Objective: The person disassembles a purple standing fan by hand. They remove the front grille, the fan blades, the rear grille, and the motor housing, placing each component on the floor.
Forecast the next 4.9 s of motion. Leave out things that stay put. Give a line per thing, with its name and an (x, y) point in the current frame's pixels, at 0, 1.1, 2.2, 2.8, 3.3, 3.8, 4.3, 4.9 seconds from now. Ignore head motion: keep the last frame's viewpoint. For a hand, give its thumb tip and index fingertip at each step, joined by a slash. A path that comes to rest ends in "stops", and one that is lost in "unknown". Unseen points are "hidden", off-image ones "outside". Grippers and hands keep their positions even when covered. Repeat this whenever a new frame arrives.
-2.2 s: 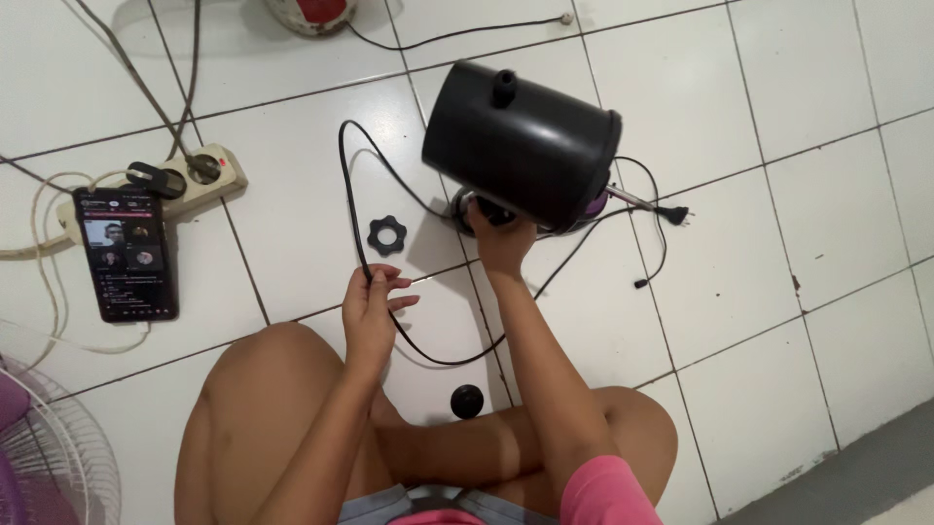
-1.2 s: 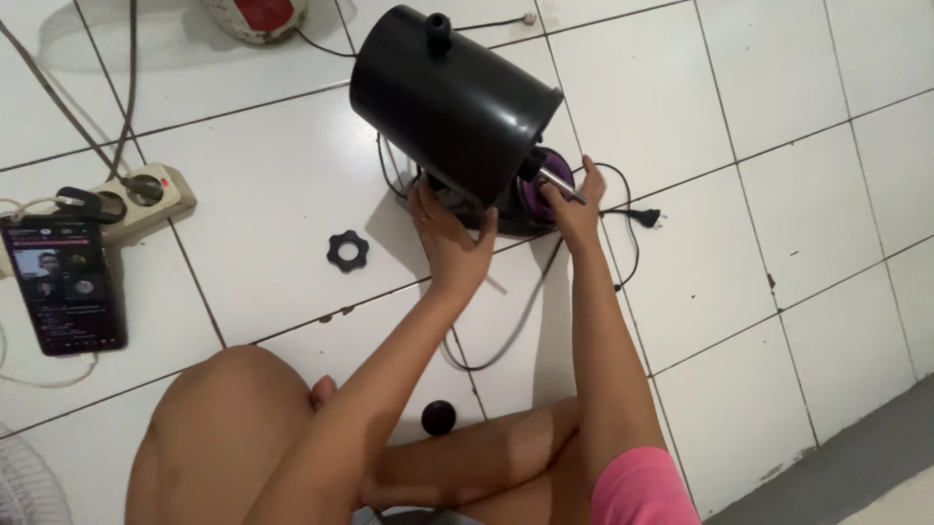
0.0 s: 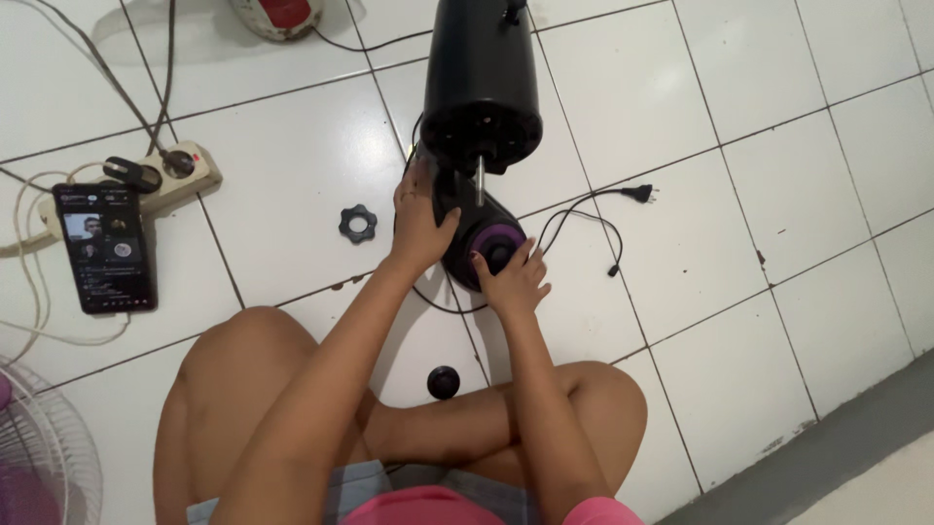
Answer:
black fan motor body with base: (479, 124) (496, 135) stops
round black blade cap: (442, 382) (428, 371) (351, 226) (331, 212) (256, 237) (251, 243) (256, 231) (246, 241)
black lobed ring nut: (358, 223) (358, 223) (350, 234) (326, 219) (246, 242) (244, 246) (260, 242) (240, 245)
left hand: (456, 213)/(422, 157) (410, 281)/(386, 248) (341, 268)/(336, 257) (240, 262)/(239, 254) (254, 259)/(255, 250) (259, 249)/(256, 243) (258, 252)/(261, 245) (250, 256)/(251, 248)
right hand: (473, 259)/(535, 239) (423, 387)/(448, 349) (361, 236)/(357, 209) (335, 229)/(344, 193) (263, 253)/(258, 211) (258, 258)/(248, 219) (259, 219)/(251, 211) (263, 257)/(239, 222)

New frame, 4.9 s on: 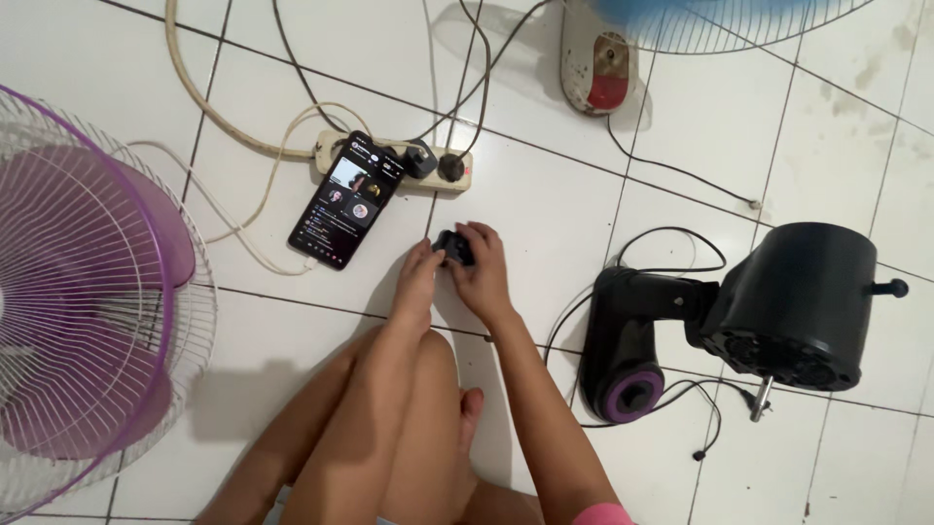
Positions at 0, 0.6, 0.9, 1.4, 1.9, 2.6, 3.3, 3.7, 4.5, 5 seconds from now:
black power cord: (587, 426) (587, 426) (587, 426) (587, 426) (595, 425) (604, 424) (733, 440) outside (673, 178) (673, 178)
black lobed ring nut: (445, 245) (445, 245) (449, 248) (452, 252) (467, 252) stops
left hand: (437, 254)/(428, 241) (445, 253)/(441, 239) (443, 257)/(437, 246) (444, 258)/(441, 247) (456, 267)/(416, 242) (551, 431)/(565, 416) (675, 391)/(670, 373) (872, 215)/(884, 193) (575, 328)/(574, 300) (330, 316)/(322, 300)
right hand: (454, 265)/(462, 229) (445, 262)/(452, 227) (447, 268)/(459, 230) (448, 271)/(463, 235) (529, 322)/(543, 305) (646, 404)/(659, 411) (817, 487)/(829, 470) outside (657, 373)/(727, 381) (442, 336)/(438, 308)

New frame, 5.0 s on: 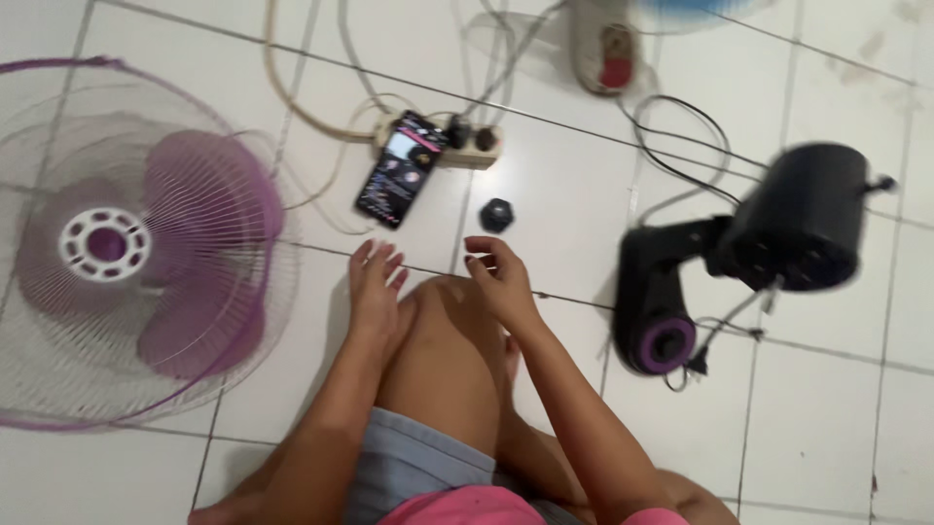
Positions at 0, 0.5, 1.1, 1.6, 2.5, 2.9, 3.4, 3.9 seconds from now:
purple-rimmed fan grille with blades: (105, 244) (105, 244) (124, 248) (138, 239) (182, 223) (171, 222) (166, 222) (160, 218)
left hand: (384, 250)/(377, 243) (264, 284)/(281, 277) (291, 320)/(297, 309) (245, 375)/(233, 381) (141, 384)/(133, 385) (138, 394)/(138, 384) (124, 395)/(123, 398) (92, 387)/(105, 394)
right hand: (472, 260)/(469, 241) (311, 259)/(309, 243) (324, 264)/(322, 246) (327, 271)/(327, 248) (358, 243)/(361, 232) (353, 241)/(348, 227) (344, 234)/(349, 222) (343, 224)/(348, 213)

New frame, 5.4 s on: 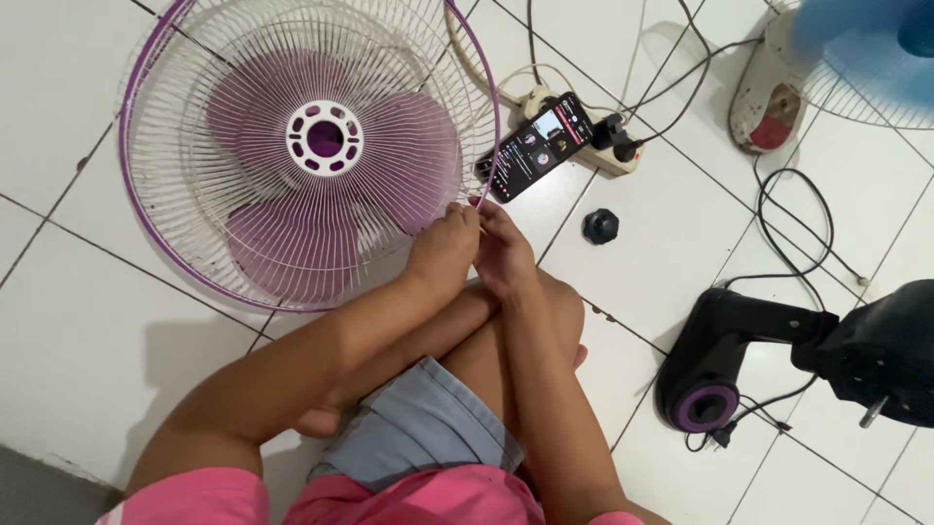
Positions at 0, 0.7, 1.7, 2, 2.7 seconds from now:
right hand: (481, 225)/(474, 201) (475, 228)/(470, 217) (475, 229)/(469, 218) (473, 231)/(468, 220) (476, 231)/(471, 211)

